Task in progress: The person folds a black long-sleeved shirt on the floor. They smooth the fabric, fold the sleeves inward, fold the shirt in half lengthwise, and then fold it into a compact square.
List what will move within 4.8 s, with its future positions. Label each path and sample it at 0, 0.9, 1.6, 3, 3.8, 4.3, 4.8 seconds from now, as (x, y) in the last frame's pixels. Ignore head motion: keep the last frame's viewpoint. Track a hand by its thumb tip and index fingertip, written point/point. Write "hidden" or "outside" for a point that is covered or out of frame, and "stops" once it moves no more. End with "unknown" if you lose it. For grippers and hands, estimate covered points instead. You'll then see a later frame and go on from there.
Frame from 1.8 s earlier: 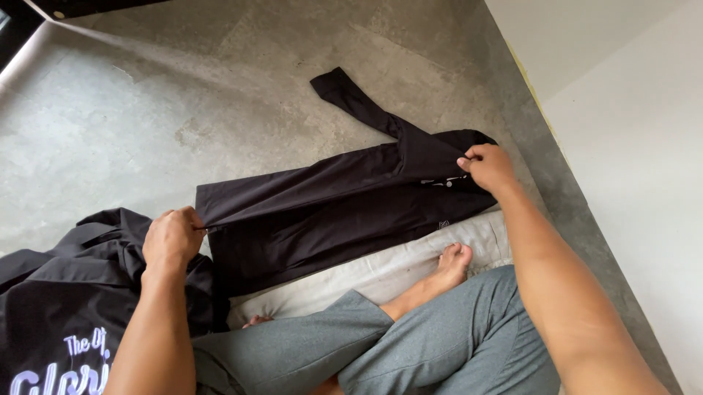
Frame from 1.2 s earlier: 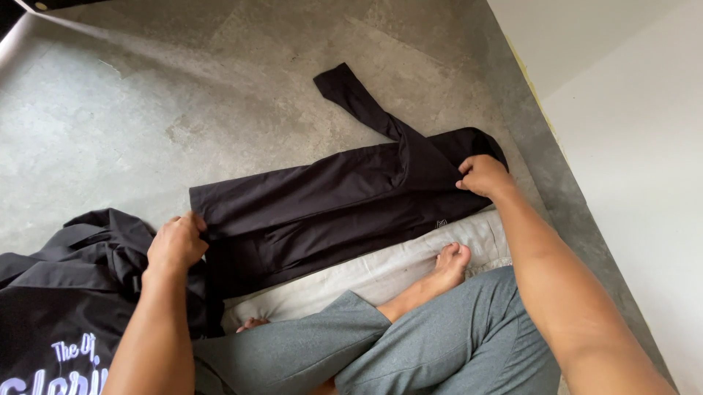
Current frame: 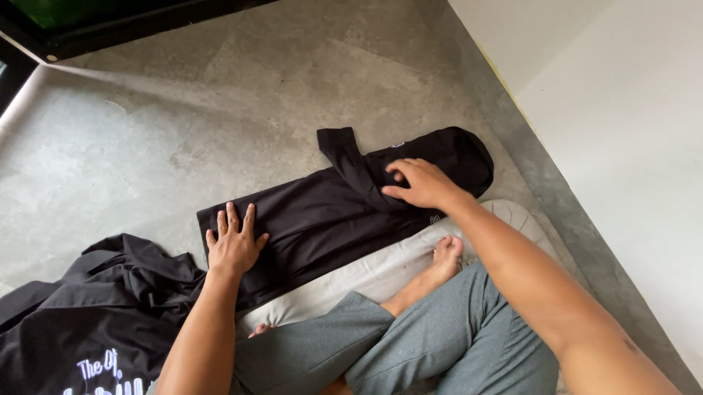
right hand: (386, 191)/(389, 172) (428, 165)/(428, 150) (453, 153)/(439, 150) (367, 182)/(377, 150) (406, 157)/(425, 134) (412, 200)/(417, 177) (420, 220)/(418, 193)

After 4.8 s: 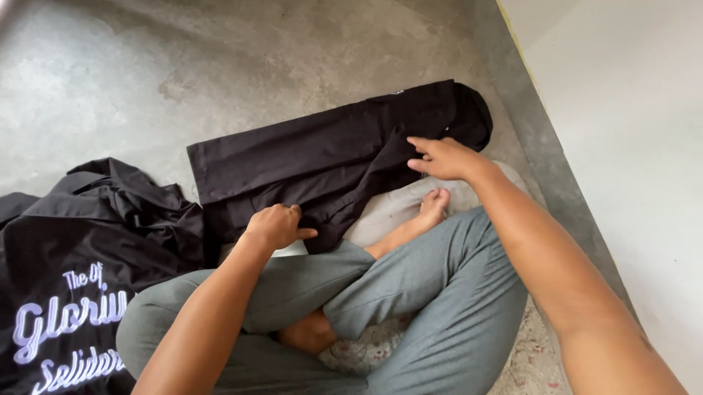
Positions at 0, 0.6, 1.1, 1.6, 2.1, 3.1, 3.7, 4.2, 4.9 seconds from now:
left hand: (316, 235)/(291, 218) (270, 190)/(266, 180) (274, 182)/(249, 162) (248, 144)/(244, 133) (260, 160)/(236, 149) (228, 158)/(225, 150) (228, 152)/(219, 141) (270, 160)/(246, 138) (272, 158)/(243, 138)
right hand: (411, 166)/(412, 140) (404, 142)/(403, 119) (421, 119)/(418, 113) (421, 122)/(418, 113) (420, 106)/(414, 108) (379, 152)/(383, 147) (395, 116)/(414, 93) (354, 148)/(359, 114) (404, 107)/(419, 85)

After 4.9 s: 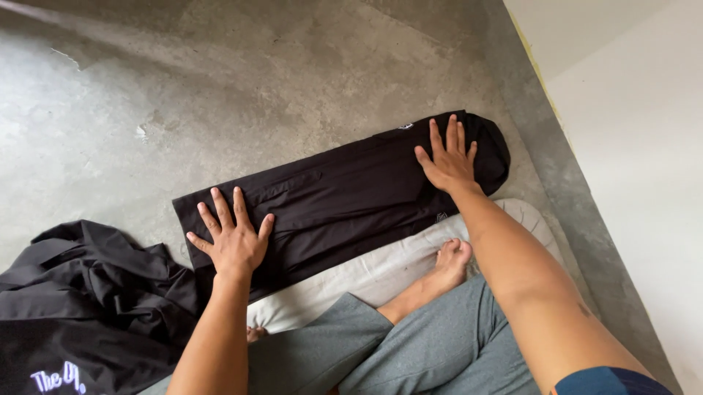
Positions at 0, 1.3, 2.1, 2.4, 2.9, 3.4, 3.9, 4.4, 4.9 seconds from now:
black long-sleeved shirt: (341, 203) (343, 202) (346, 210) (344, 205) (371, 188) (372, 187) (376, 189) (379, 187) (363, 197)
left hand: (270, 215)/(236, 191) (271, 214)/(235, 191) (246, 225)/(192, 219) (242, 241)/(181, 240) (260, 238)/(218, 235) (263, 232)/(220, 231) (271, 241)/(239, 220) (270, 235)/(245, 216) (231, 239)/(228, 212)
right hand: (416, 148)/(432, 122) (395, 155)/(408, 126) (329, 250)/(332, 211) (352, 234)/(352, 205) (326, 241)/(326, 202) (298, 265)/(300, 225) (301, 264)/(294, 227) (300, 265)/(290, 228) (281, 255)/(275, 221)

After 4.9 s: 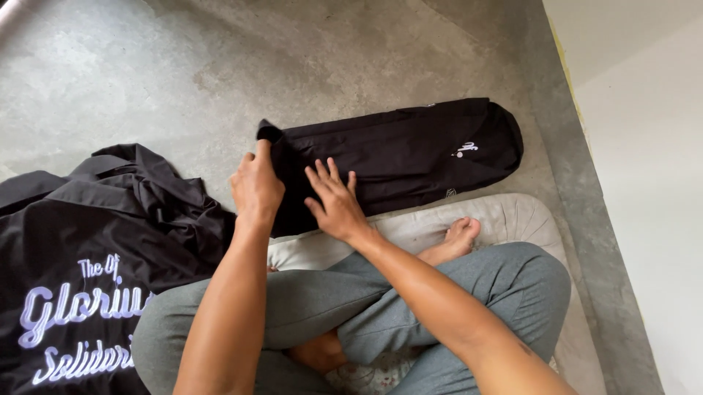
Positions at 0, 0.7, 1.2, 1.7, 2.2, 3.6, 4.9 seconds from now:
black long-sleeved shirt: (390, 159) (396, 155) (396, 155) (397, 157) (399, 153) (400, 148) (399, 157)
left hand: (267, 176)/(268, 152) (334, 173)/(320, 139) (321, 144)/(296, 129) (324, 184)/(321, 159) (335, 179)/(333, 152) (370, 143)/(351, 114) (329, 169)/(321, 168)
right hand: (307, 199)/(307, 168) (334, 157)/(321, 161) (337, 153)/(341, 152) (340, 166)/(346, 156) (337, 170)/(349, 140) (325, 190)/(330, 157) (359, 190)/(363, 179)

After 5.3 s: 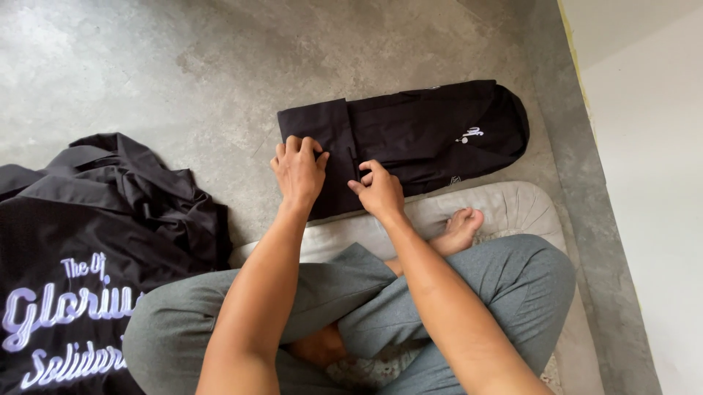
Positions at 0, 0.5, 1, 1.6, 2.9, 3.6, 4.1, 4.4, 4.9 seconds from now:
black long-sleeved shirt: (399, 143) (403, 144) (397, 147) (375, 163) (351, 157) (349, 163) (346, 159) (337, 160) (334, 157)
left hand: (325, 156)/(315, 153) (293, 162)/(277, 155) (301, 165)/(285, 160) (290, 149)/(275, 148) (285, 133)/(327, 152) (314, 155)/(300, 154) (279, 130)/(292, 136) (285, 123)/(296, 143) (284, 123)/(317, 142)
right hand: (352, 185)/(361, 171) (344, 180)/(346, 155) (340, 177)/(340, 160) (314, 176)/(309, 156) (328, 152)/(331, 152) (382, 149)/(390, 143) (382, 145)/(393, 142) (372, 151)/(382, 148) (364, 150)/(376, 149)

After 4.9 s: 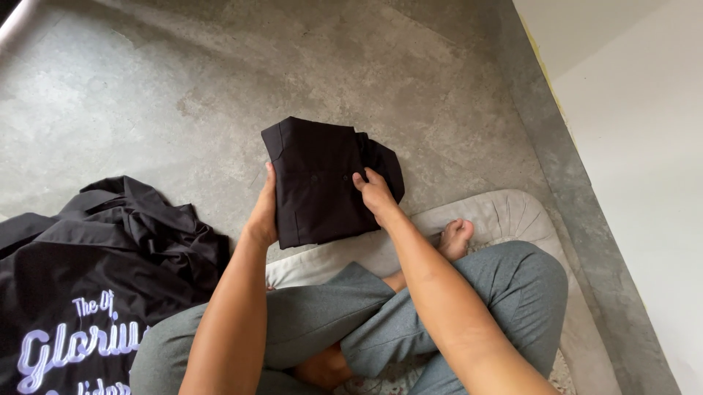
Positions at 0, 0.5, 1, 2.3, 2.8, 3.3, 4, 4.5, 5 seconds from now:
left hand: (273, 156)/(307, 170) (282, 160)/(284, 170) (278, 162)/(267, 176) (330, 199)/(307, 165) (324, 193)/(305, 166) (286, 204)/(251, 188) (269, 196)/(270, 198) (274, 191)/(266, 190) (275, 193)/(269, 190)
right hand: (353, 173)/(366, 171) (361, 169)/(368, 163) (365, 174)/(377, 166) (327, 214)/(327, 176) (331, 210)/(328, 174) (381, 186)/(380, 178) (372, 174)/(380, 166) (374, 170)/(382, 166) (378, 165)/(384, 162)

